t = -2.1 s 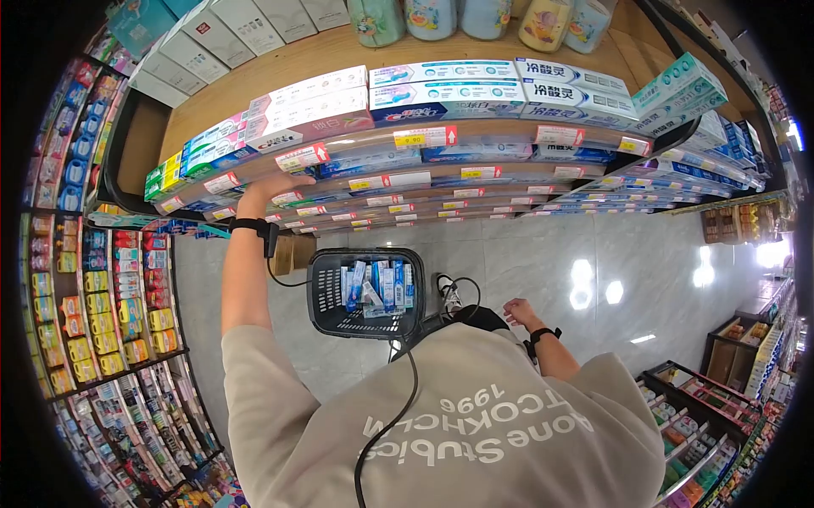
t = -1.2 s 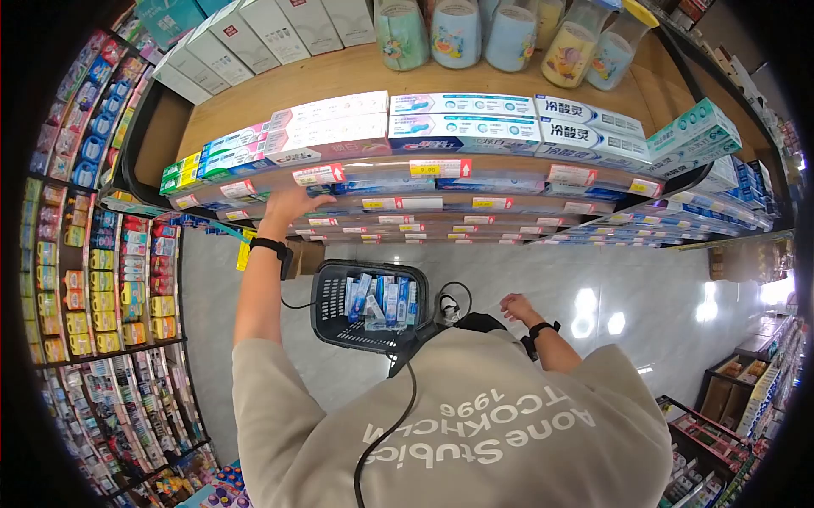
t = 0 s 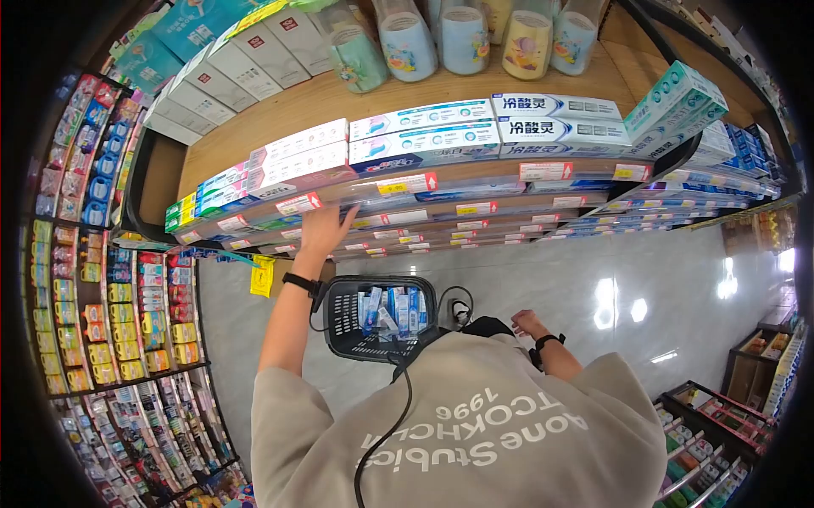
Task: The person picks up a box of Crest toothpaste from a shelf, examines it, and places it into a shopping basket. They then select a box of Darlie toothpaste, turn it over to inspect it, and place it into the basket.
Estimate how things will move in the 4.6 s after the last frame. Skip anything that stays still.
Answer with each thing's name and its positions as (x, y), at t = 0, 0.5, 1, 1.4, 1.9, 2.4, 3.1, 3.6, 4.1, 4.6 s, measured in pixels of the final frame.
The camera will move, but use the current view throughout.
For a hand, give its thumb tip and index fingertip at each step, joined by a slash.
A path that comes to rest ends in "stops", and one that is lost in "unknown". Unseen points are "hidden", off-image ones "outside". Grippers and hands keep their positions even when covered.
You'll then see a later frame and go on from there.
green and blue Darlie toothpaste box: hidden (272, 232) (356, 307) (361, 338) (344, 395) (328, 424) (316, 442) (319, 446) stops
left hand: (353, 211)/(338, 205) (300, 227)/(284, 208) (366, 318)/(353, 296) (371, 350)/(361, 332) (347, 408)/(338, 392) (329, 436)/(321, 420) (301, 454)/(282, 434) (302, 456)/(287, 441) (303, 460)/(286, 445) (298, 455)/(290, 436)
right hand: (511, 318)/(511, 320) (499, 303)/(500, 303) (491, 308)/(491, 310) (404, 303)/(419, 311) (351, 396)/(378, 394) (334, 426)/(349, 420) (344, 439)/(354, 439) (344, 444)/(355, 445) (341, 448)/(351, 446) (349, 451)/(360, 449)

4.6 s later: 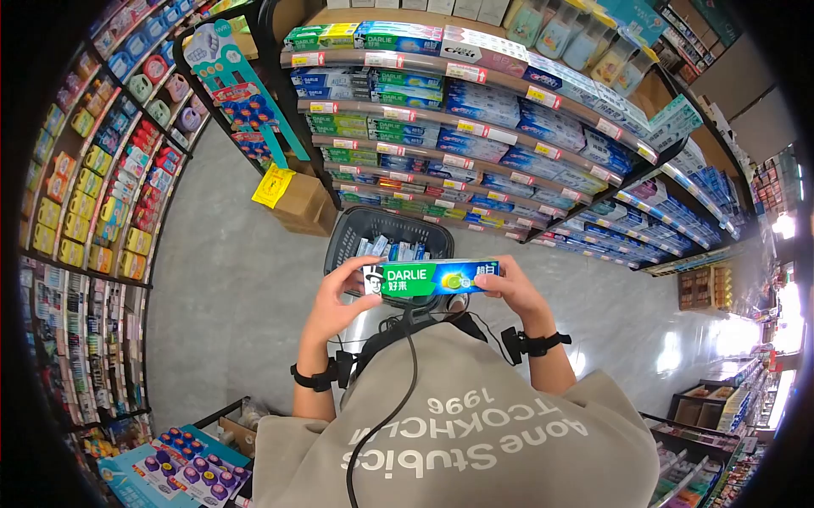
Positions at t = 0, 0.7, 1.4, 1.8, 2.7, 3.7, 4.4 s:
green and blue Darlie toothpaste box: (431, 277) (433, 286) (426, 279) (416, 276) (415, 278) stops
left hand: (378, 297)/(376, 265) (366, 292)/(372, 271) (365, 286)/(361, 260) (356, 280)/(352, 254) (354, 284)/(350, 257) (357, 284)/(352, 254) (358, 290)/(352, 258)
right hand: (475, 279)/(479, 284) (475, 282)/(469, 282) (464, 282)/(458, 273) (454, 284)/(452, 273) (452, 285)/(450, 274) (453, 289)/(455, 278) (451, 292)/(454, 282)

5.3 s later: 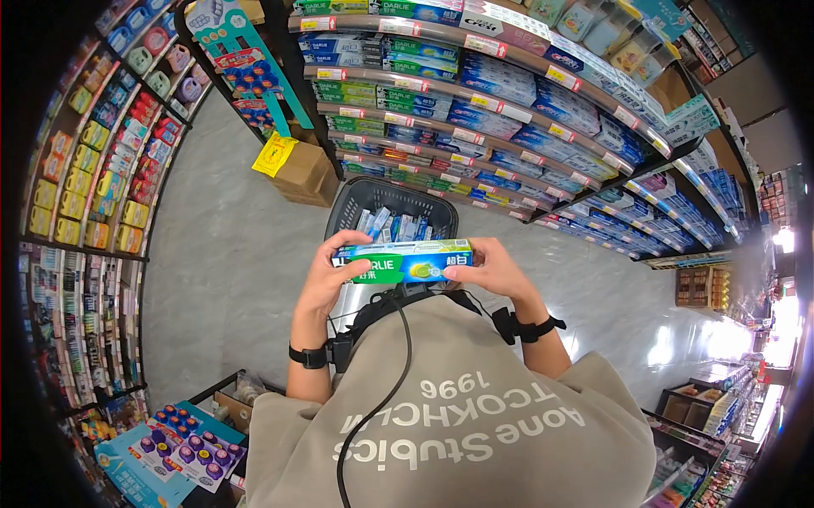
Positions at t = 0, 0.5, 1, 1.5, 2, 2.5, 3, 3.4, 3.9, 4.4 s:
green and blue Darlie toothpaste box: (403, 263) (368, 233) (374, 236) (383, 237) (385, 238) (386, 237) (383, 234) (386, 231) (384, 245) (397, 256)
left hand: (371, 265)/(367, 236) (339, 236)/(336, 226) (345, 239)/(342, 229) (353, 240)/(349, 231) (357, 240)/(352, 232) (357, 239)/(352, 231) (353, 240)/(348, 231) (355, 235)/(351, 226) (350, 242)/(347, 232) (358, 252)/(359, 242)
right hand: (445, 271)/(443, 257) (566, 446)/(535, 434) outside outside outside/(579, 482) outside outside (563, 491)/(541, 489) (458, 257)/(460, 206) (464, 274)/(462, 227)

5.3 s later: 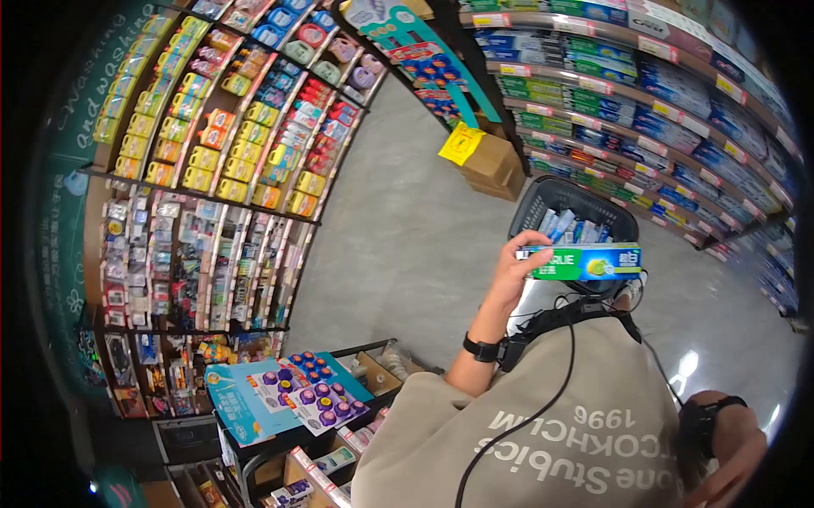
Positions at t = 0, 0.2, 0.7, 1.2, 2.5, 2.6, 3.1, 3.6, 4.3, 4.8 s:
green and blue Darlie toothpaste box: (580, 263) (582, 262) (576, 260) (580, 260) (593, 271) (598, 274) (606, 274) (604, 265) (612, 244) (609, 251)
left hand: (550, 254)/(550, 246) (551, 255)/(549, 247) (546, 251)/(544, 245) (549, 250)/(549, 242) (563, 262)/(561, 250) (568, 263)/(566, 251) (577, 261)/(576, 249) (567, 252)/(559, 216) (575, 267)/(570, 205) (573, 264)/(573, 237)
right hand: (659, 486)/(671, 480) (660, 485)/(669, 479) (736, 387)/(739, 386) (672, 259)/(663, 264) (638, 281)/(639, 251) (631, 293)/(635, 256) (628, 304)/(643, 262) (623, 296)/(637, 253) (645, 245)/(641, 244) (643, 255)/(640, 247)

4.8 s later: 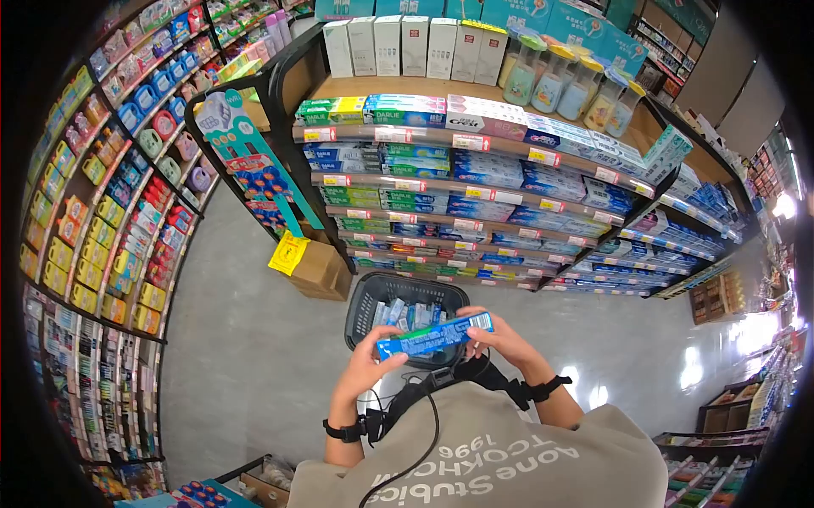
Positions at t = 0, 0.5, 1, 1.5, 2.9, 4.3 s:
left hand: (406, 357)/(400, 334) (389, 348)/(394, 352) (419, 347)/(422, 352) (424, 347)/(419, 352) (310, 425)/(314, 428) (283, 391)/(288, 400)
right hand: (467, 330)/(464, 323) (456, 336)/(459, 329) (475, 341)/(475, 343) (512, 380)/(509, 386) (418, 196)/(434, 174) (425, 142)/(441, 135)

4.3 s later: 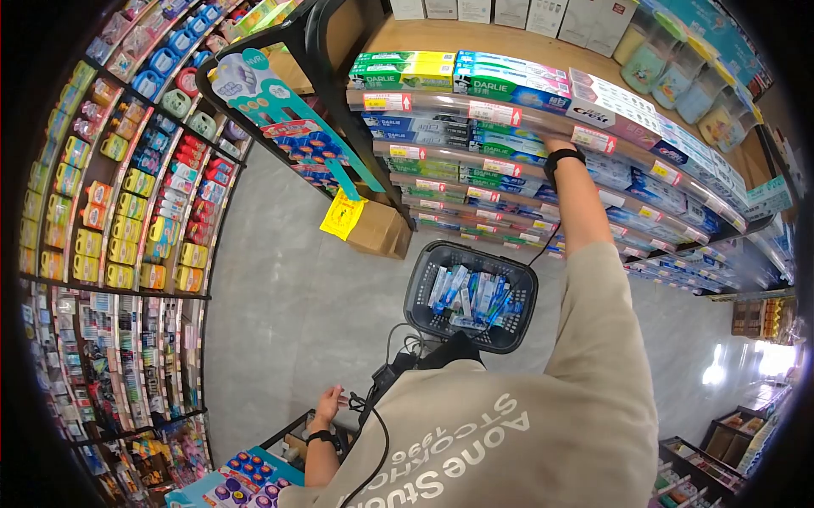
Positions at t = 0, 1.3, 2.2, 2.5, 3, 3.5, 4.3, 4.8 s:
green and blue Darlie toothpaste box: hidden (508, 183) (416, 377) (413, 379) (412, 390) (445, 333) (492, 317) (444, 342)
left hand: (339, 385)/(344, 391) (328, 384)/(332, 384) (394, 383)/(391, 365) (395, 389)/(384, 376) (399, 401)/(382, 391) (366, 393)/(342, 363) (353, 386)/(343, 369) (373, 380)/(362, 352)
right hand: (521, 113)/(540, 105) (503, 205)/(518, 190) (420, 400)/(412, 363) (426, 393)/(419, 364) (428, 397)/(420, 377) (451, 355)/(451, 330) (494, 336)/(498, 310) (456, 360)/(456, 337)

